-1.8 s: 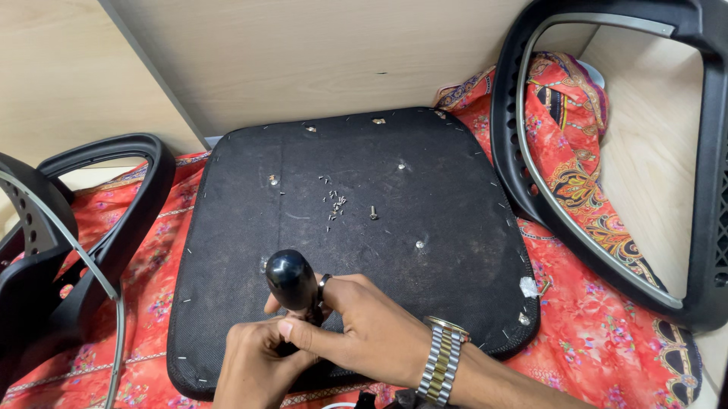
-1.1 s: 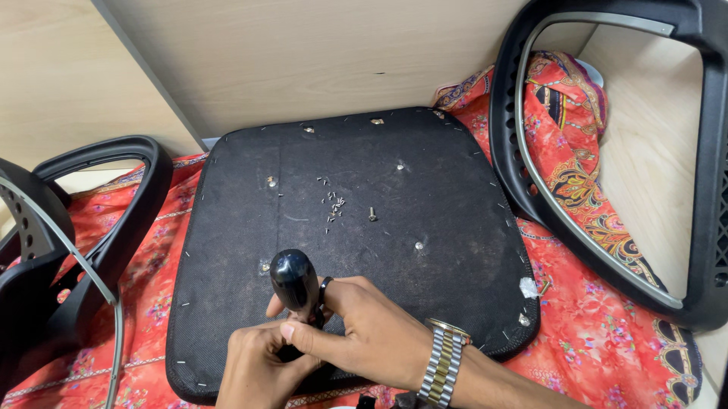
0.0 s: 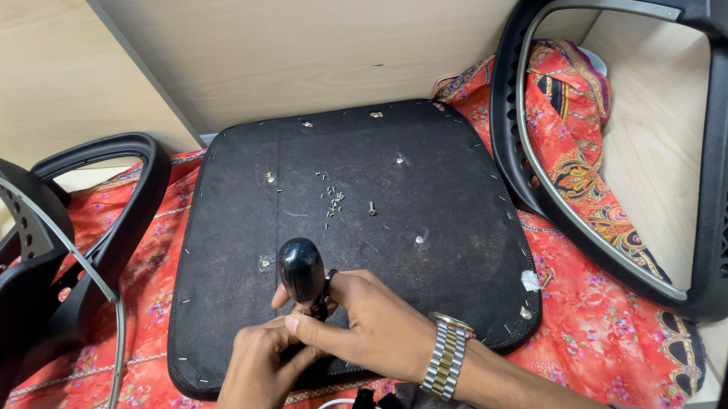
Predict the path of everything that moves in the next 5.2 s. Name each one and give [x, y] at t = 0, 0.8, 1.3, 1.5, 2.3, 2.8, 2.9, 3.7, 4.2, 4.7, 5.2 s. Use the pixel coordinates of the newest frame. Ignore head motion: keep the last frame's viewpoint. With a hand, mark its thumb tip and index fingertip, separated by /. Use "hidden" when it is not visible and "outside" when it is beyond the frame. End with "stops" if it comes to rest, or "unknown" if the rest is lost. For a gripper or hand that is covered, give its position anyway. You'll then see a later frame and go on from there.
black-handled screwdriver: [304, 279] [300, 287] [300, 283] [294, 285] [298, 286] [304, 282] [307, 281] [312, 272] [315, 270] [323, 265] [323, 270]
right hand: [289, 326]/[280, 307] [287, 335]/[288, 325] [291, 329]/[280, 320] [287, 331]/[274, 309] [283, 332]/[277, 321] [284, 326]/[281, 311] [287, 328]/[284, 313] [288, 319]/[284, 304] [291, 317]/[287, 307] [294, 308]/[291, 298] [293, 312]/[290, 304]

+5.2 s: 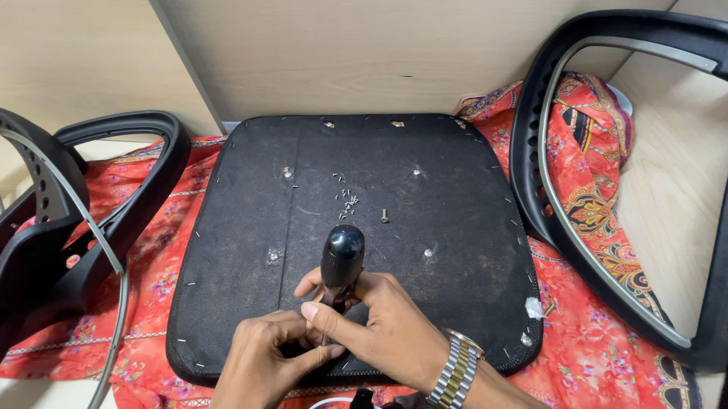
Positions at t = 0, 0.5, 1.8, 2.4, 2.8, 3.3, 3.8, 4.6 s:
black-handled screwdriver: [340, 273] [340, 276] [315, 291] [315, 287] [334, 278] [331, 281] [277, 278] [292, 271]
left hand: [335, 349]/[318, 337] [331, 351]/[324, 334] [327, 351]/[320, 336] [325, 348]/[315, 335] [330, 356]/[327, 335] [326, 340]/[318, 320] [311, 345]/[298, 338] [315, 340]/[303, 323]
right hand: [308, 311]/[303, 302] [306, 317]/[302, 299] [295, 329]/[292, 325] [294, 328]/[295, 329] [311, 317]/[313, 324] [309, 322]/[310, 322] [283, 324]/[285, 313] [282, 315]/[281, 316]

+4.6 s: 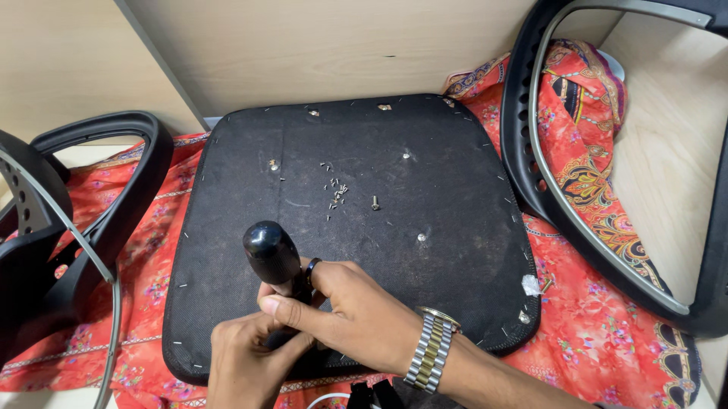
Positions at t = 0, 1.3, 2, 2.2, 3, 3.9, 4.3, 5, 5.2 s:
black-handled screwdriver: [278, 262] [301, 237] [397, 215] [362, 248] [468, 267] [419, 220] [377, 201] [507, 245] [582, 246]
metal bolt: [375, 203] [375, 203] [375, 203] [375, 203] [375, 203] [375, 203] [421, 224] [498, 260] [515, 263]
metal bolt: hidden [312, 351] [325, 268] [353, 270] [447, 285] hidden hidden hidden hidden
left hand: [311, 329]/[299, 314] [328, 333]/[313, 320] [312, 264]/[310, 252] [343, 274]/[347, 260] [382, 315]/[384, 309] [379, 311]/[376, 311] [381, 308]/[376, 310] [384, 302]/[378, 299] [377, 297]/[372, 295]
right hand: [268, 307]/[270, 308] [281, 274]/[286, 290] [381, 238]/[372, 247] [358, 279]/[352, 282] [457, 290]/[457, 299] [410, 237]/[428, 233] [370, 216]/[389, 213] [497, 263]/[518, 253] [564, 264]/[579, 270]

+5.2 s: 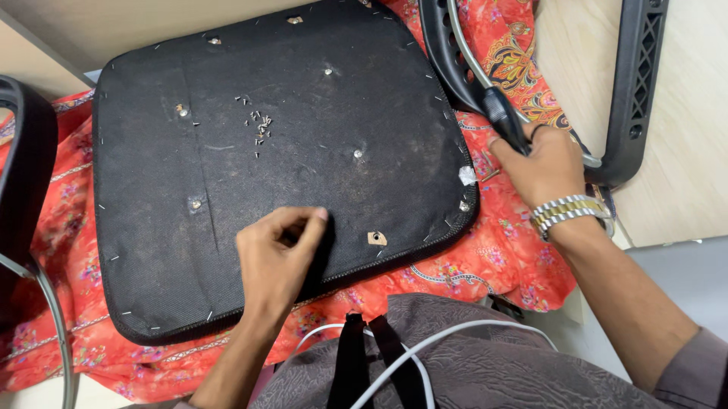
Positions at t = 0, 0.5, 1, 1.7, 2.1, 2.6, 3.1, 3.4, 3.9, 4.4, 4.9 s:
black-handled screwdriver: [507, 125] [415, 178] [406, 187] [409, 187] [525, 58] [526, 70] [550, 108] [550, 132] [547, 151] [526, 170] [520, 159]
metal bolt: [447, 154] [487, 152] [487, 152] [487, 152] [487, 152] [487, 152] [487, 152] [487, 152] [487, 152] hidden hidden
left hand: [319, 216]/[316, 216] [172, 278]/[158, 265] [165, 310]/[144, 291] [331, 226]/[311, 194] [340, 220]/[322, 188] [343, 222]/[324, 189] [410, 217]/[404, 193] [467, 220]/[464, 205] [463, 218]/[461, 205] stops
right hand: [493, 146]/[507, 150] [418, 189]/[426, 179] [410, 198]/[423, 190] [412, 196]/[428, 187] [498, 74]/[489, 107] [498, 70]/[495, 118] [511, 115]/[516, 149] [509, 134]/[510, 166] [501, 159]/[506, 167] [483, 185]/[489, 181] [476, 178]/[480, 175]

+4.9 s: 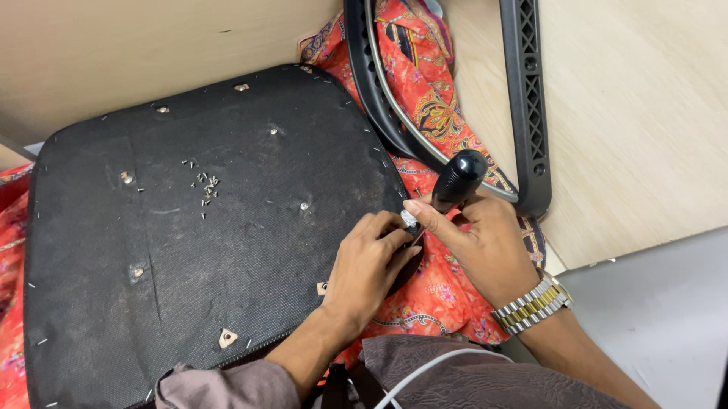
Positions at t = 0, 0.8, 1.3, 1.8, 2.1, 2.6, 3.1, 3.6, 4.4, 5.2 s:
black-handled screwdriver: [453, 187] [448, 207] [438, 202] [426, 207] [430, 191] [431, 208] [437, 190] [464, 206] [468, 185] [483, 176]
left hand: [416, 250]/[408, 244] [418, 251]/[414, 237] [418, 254]/[412, 236] [417, 250]/[413, 240] [417, 250]/[410, 240] [417, 252]/[416, 239] [417, 251]/[408, 244] [401, 254]/[400, 215] [394, 247]/[402, 232] [406, 255]/[409, 229]
right hand: [413, 209]/[419, 207] [410, 224]/[408, 205] [397, 214]/[415, 202] [443, 164]/[408, 201] [461, 144]/[423, 166] [443, 169]/[414, 213] [465, 142]/[432, 171] [493, 155]/[457, 186] [508, 131]/[473, 162] [510, 126]/[482, 186]

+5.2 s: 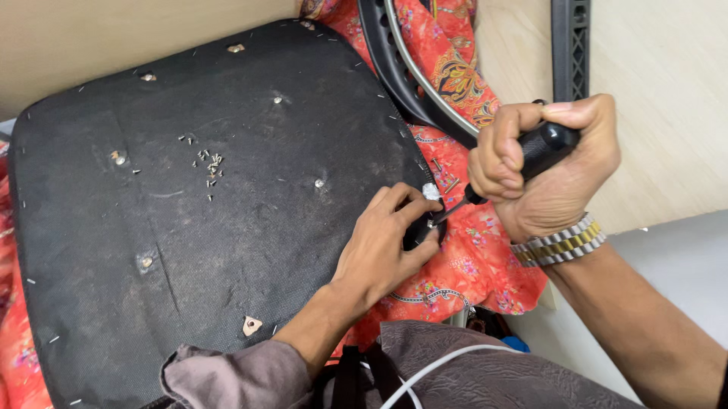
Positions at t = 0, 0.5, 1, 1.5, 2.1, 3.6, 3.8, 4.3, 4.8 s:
black-handled screwdriver: [531, 155] [506, 202] [550, 141] [517, 155] [518, 158] [469, 176] [466, 182] [467, 188] [467, 221]
left hand: [433, 237]/[434, 209] [441, 232]/[444, 224] [438, 219]/[447, 196] [439, 224]/[441, 213] [431, 238]/[448, 214] [443, 231]/[441, 220] [444, 233]/[442, 222] [445, 231]/[440, 221] [441, 241]/[428, 237]
right hand: [569, 98]/[528, 165] [544, 146]/[503, 180] [570, 97]/[554, 147] [552, 95]/[535, 114] [507, 125]/[523, 158] [498, 136]/[468, 150] [483, 139]/[451, 169] [486, 144]/[467, 159] [455, 177]/[463, 242]

